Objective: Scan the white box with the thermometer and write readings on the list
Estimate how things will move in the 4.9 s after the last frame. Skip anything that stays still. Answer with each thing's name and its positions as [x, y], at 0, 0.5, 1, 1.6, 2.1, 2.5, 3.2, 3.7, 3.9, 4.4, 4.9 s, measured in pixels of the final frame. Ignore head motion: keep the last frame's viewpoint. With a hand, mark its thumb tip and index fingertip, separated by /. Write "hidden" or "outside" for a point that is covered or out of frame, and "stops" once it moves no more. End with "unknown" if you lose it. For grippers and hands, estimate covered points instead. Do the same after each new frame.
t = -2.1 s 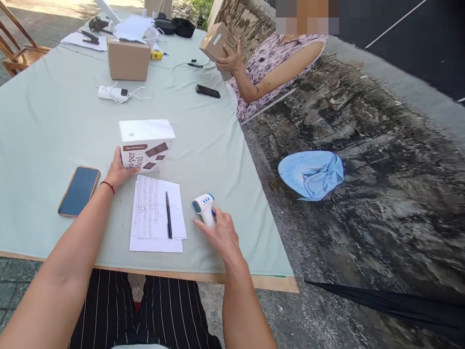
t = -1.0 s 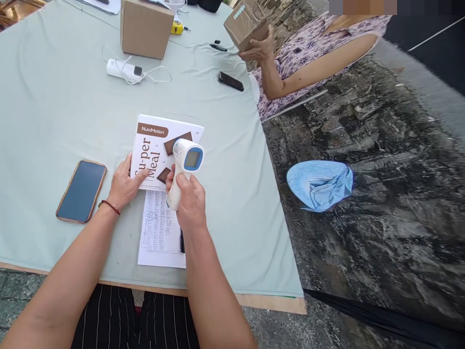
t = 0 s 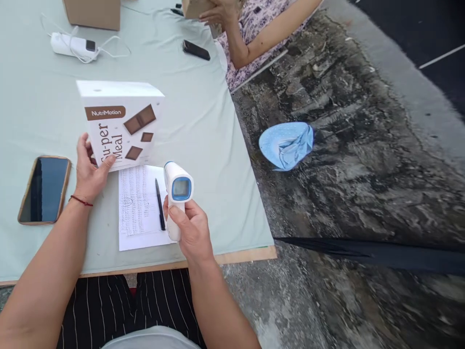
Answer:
white Super Meal box: [121, 126] [130, 123] [125, 133] stops
white and blue infrared thermometer: [177, 197] [202, 219] [191, 196] [195, 208] stops
black pen: [160, 205] [160, 205] [160, 205] [169, 213] [187, 238] [176, 229] [181, 230] [179, 232] [180, 231] [175, 222] [173, 223]
left hand: [118, 159]/[93, 132] [114, 149]/[94, 132] [120, 201]/[115, 184] [145, 246]/[140, 202] [144, 247]/[141, 206] [146, 249]/[143, 204] [145, 250]/[140, 200] [144, 249]/[141, 206] [145, 248]/[141, 208] [144, 227]/[126, 191] [138, 220]/[120, 189]
right hand: [169, 206]/[165, 200] [186, 220]/[181, 213] [184, 202]/[192, 192] [170, 202]/[162, 192] [177, 229]/[172, 223] [155, 233]/[166, 220] [156, 238]/[168, 223] [157, 239]/[168, 224] [157, 239]/[168, 223] [155, 223]/[165, 214] [155, 226]/[163, 215]

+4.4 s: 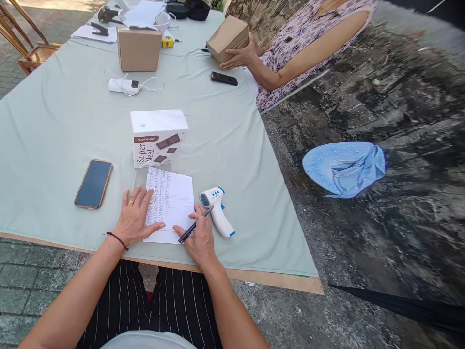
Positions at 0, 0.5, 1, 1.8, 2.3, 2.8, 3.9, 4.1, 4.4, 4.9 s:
black pen: [195, 225] [194, 226] [217, 236] [202, 230] stops
left hand: [165, 224]/[153, 192] [161, 217]/[148, 188] [162, 218]/[159, 198] [164, 221]/[161, 202] stops
right hand: [176, 225]/[186, 218] [175, 227]/[185, 219] [212, 234]/[211, 209] [177, 221]/[176, 224] [175, 222]/[174, 225] [176, 222]/[176, 225] stops

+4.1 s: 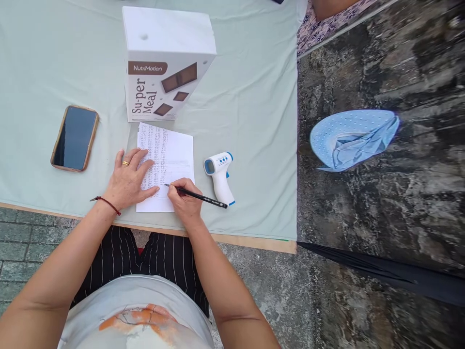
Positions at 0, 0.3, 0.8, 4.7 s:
white and blue infrared thermometer: [219, 175] [219, 175] [219, 175] [208, 179]
black pen: [197, 196] [195, 195] [197, 195] [170, 176]
right hand: [173, 187]/[171, 190] [172, 187]/[171, 191] [173, 187]/[172, 190] [197, 186]/[190, 185]

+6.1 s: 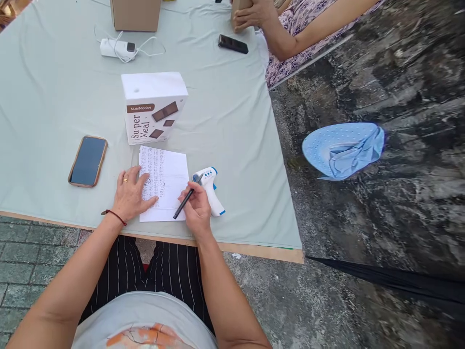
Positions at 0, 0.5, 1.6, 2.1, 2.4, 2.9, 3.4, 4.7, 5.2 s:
white and blue infrared thermometer: [209, 189] [209, 189] [209, 189] [209, 189] [209, 189] [209, 189] [209, 189] [209, 189] [202, 173]
black pen: [187, 198] [197, 209] [190, 208] [191, 208] [190, 208] [192, 208] [191, 209] [186, 200] [169, 191]
right hand: [183, 197]/[185, 185] [172, 202]/[172, 200] [171, 203]/[170, 206] [171, 202]/[171, 204] [171, 203]/[170, 206] [172, 202]/[172, 205] [172, 202]/[172, 205] [181, 189]/[173, 181] [192, 187]/[188, 175]

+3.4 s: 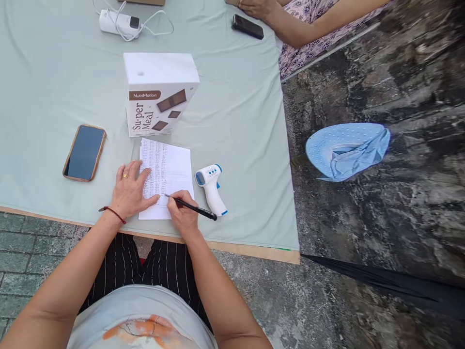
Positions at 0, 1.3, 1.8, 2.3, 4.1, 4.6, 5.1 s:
white Super Meal box: [160, 94] [160, 94] [153, 92] [146, 90] [154, 92] [135, 80] [142, 89]
white and blue infrared thermometer: [211, 187] [211, 187] [206, 170] [200, 171] [178, 165] [200, 177] [203, 178]
black pen: [192, 207] [187, 198] [169, 187] stops
right hand: [172, 199]/[171, 202] [181, 186]/[173, 177] [193, 184]/[190, 171] [192, 180]/[199, 171] [171, 171]/[170, 175] [191, 181]/[188, 186] [196, 185]/[202, 178]

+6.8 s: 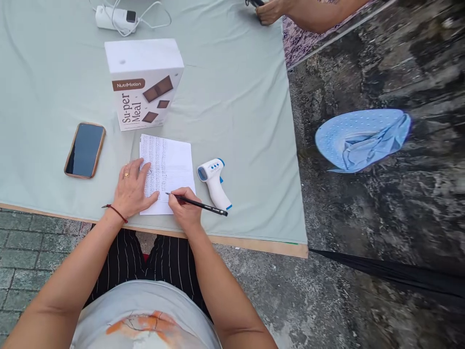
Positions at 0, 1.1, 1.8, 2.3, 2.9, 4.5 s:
white and blue infrared thermometer: [214, 182] [214, 182] [214, 182] [214, 182] [214, 182] [205, 174]
black pen: [198, 205] [188, 203] [189, 203] [189, 203] [189, 203] [175, 187]
right hand: [171, 195]/[171, 197] [169, 195]/[167, 197] [169, 194]/[169, 197] [170, 195]/[170, 197] [171, 195]/[171, 198] [203, 187]/[211, 176]

